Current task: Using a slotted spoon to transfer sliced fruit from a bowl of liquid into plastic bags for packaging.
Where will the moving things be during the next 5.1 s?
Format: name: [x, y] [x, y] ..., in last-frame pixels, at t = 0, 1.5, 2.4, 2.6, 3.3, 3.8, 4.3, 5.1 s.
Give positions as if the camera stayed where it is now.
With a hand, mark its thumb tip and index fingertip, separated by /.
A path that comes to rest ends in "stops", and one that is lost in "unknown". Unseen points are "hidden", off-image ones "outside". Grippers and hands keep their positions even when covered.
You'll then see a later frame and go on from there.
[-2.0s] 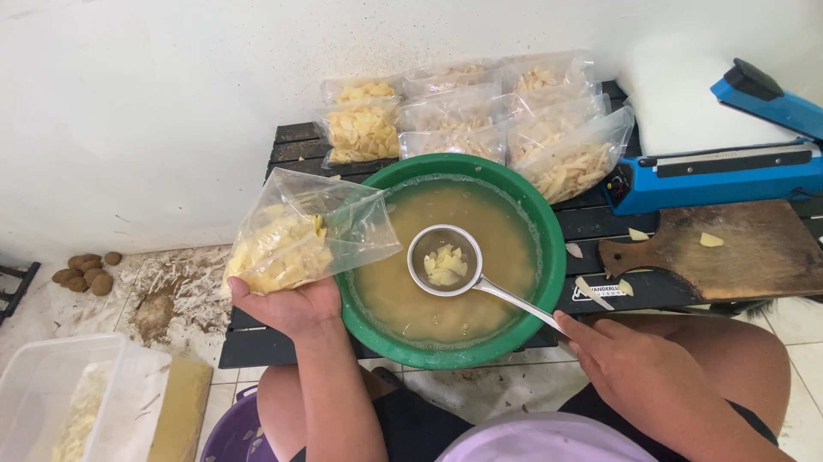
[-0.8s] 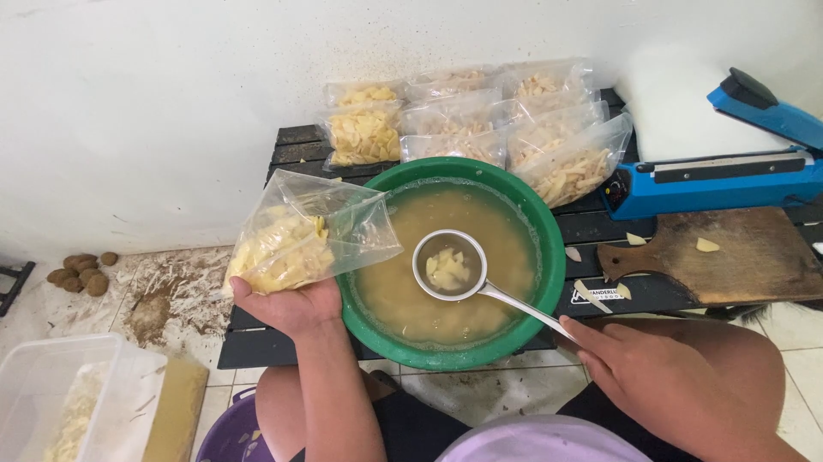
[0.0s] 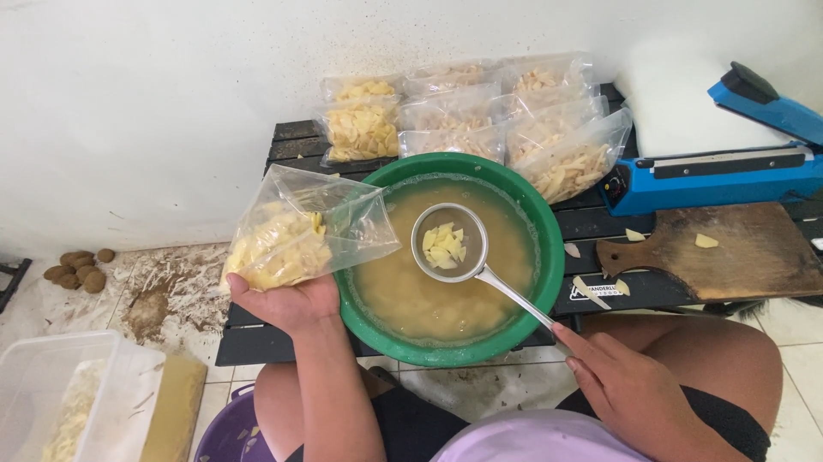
long-handled metal strainer spoon: [482, 271] [506, 250] [501, 257] stops
scoop of yellow fruit slices: [444, 245] [468, 223] [465, 232] [464, 233] [466, 229] [464, 227] [465, 233] [466, 234]
right hand: [575, 368]/[559, 322] [603, 341]/[591, 303] [599, 342]/[586, 305] [597, 341]/[588, 307] [592, 344]/[582, 308] [592, 345]/[581, 307] [595, 343]/[589, 305] [599, 344]/[586, 310]

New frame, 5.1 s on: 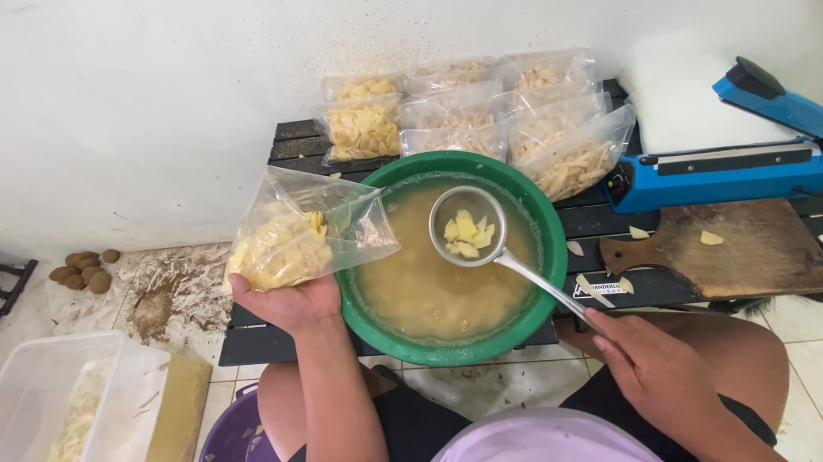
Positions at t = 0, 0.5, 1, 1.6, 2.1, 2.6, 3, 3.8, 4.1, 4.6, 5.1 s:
long-handled metal strainer spoon: [502, 255] [489, 268] [505, 250] [484, 277] [492, 266] [513, 237] [431, 201] [361, 225] [370, 223] [390, 224] [505, 174]
scoop of yellow fruit slices: [468, 234] [452, 250] [473, 223] [451, 260] [456, 248] [479, 216] [393, 176] [313, 235] hidden hidden hidden
right hand: [603, 345]/[589, 311] [595, 356]/[584, 320] [607, 340]/[600, 300] [593, 361]/[580, 326] [600, 352]/[598, 307] [617, 329]/[613, 290] [563, 293]/[549, 264] [510, 276]/[468, 261] [533, 277]/[484, 264] [553, 290]/[508, 271] [635, 275]/[622, 236]

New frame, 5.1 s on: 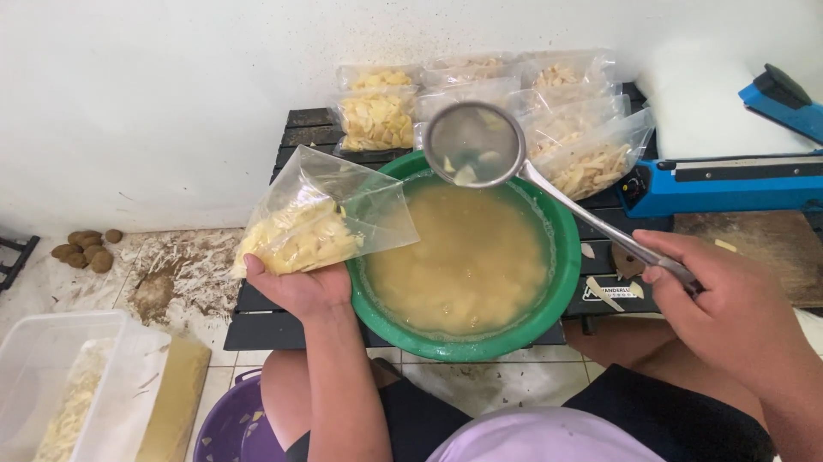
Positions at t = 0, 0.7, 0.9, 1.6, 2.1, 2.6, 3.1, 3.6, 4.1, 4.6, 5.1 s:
long-handled metal strainer spoon: [525, 168] [502, 236] [506, 241] [502, 258] [492, 266] [507, 270] [515, 264] [516, 276] [528, 265] [530, 260] [523, 260]
small scoop of yellow fruit slices: hidden hidden hidden hidden hidden hidden [468, 253] [469, 260] [489, 246] stops
right hand: [654, 275]/[641, 236] [595, 283]/[591, 258] [600, 283]/[592, 262] [598, 299]/[583, 275] [593, 301]/[580, 286] [616, 303]/[610, 294] [634, 307]/[624, 291] [640, 317]/[629, 301] [649, 332]/[630, 291] [643, 340]/[618, 298] [631, 341]/[612, 298]

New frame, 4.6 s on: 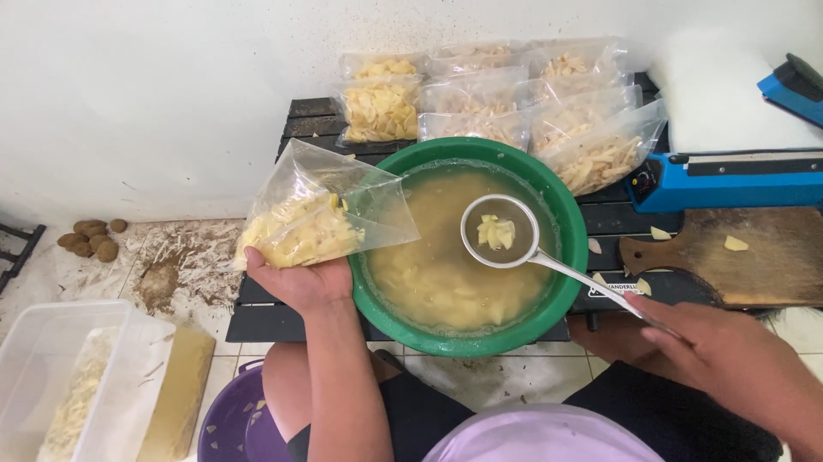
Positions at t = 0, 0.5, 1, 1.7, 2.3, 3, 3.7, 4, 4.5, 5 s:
long-handled metal strainer spoon: [536, 255] [530, 255] [518, 255] [511, 255] [515, 272] [511, 275] [500, 270] [510, 282] [496, 260] [500, 268]
small scoop of yellow fruit slices: [496, 232] [496, 239] [482, 226] [477, 233] [480, 249] [472, 244] [465, 241] [469, 251] [462, 234] [466, 241]
right hand: [652, 339]/[627, 295] [640, 340]/[620, 295] [624, 340]/[604, 300] [616, 352]/[593, 302] [631, 365]/[606, 320] [629, 368]/[597, 320] [602, 363]/[592, 321] [631, 377]/[595, 326] [602, 385]/[576, 316] [613, 369]/[579, 327]

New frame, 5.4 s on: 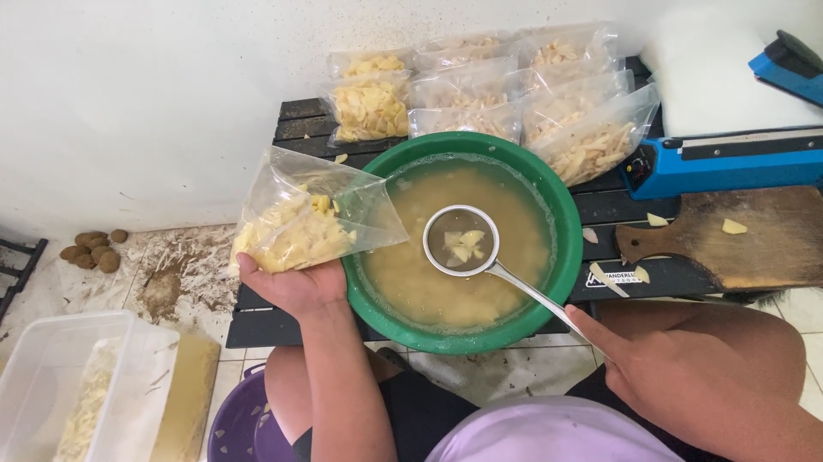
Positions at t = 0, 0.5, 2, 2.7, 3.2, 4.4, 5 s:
long-handled metal strainer spoon: [494, 267] [491, 243] [487, 241] [486, 240] [486, 240] [503, 228] [507, 227]
small scoop of yellow fruit slices: [463, 245] [463, 218] [458, 214] [457, 214] [457, 212] [476, 202] [479, 203]
right hand: [620, 359]/[570, 309] [577, 370]/[563, 306] [571, 361]/[558, 300] [571, 360]/[558, 299] [570, 359]/[559, 299] [595, 347]/[582, 290] [597, 345]/[587, 287]

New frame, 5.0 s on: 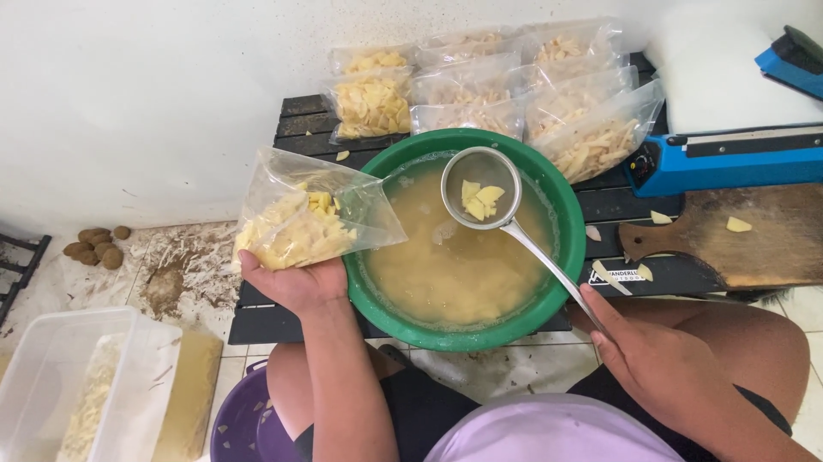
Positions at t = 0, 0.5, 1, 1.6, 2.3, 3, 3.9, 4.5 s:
long-handled metal strainer spoon: [509, 225] [512, 218] [517, 215] [521, 212] [511, 220] [509, 221] [515, 212] [510, 220]
small scoop of yellow fruit slices: [481, 200] [483, 193] [487, 188] [490, 185] [481, 196] [478, 198] [481, 186] [479, 197]
right hand: [599, 343]/[589, 285] [608, 337]/[599, 279] [603, 332]/[595, 275] [611, 327]/[601, 269] [607, 333]/[600, 282] [602, 328]/[592, 277] [609, 326]/[601, 272] [603, 326]/[593, 275]

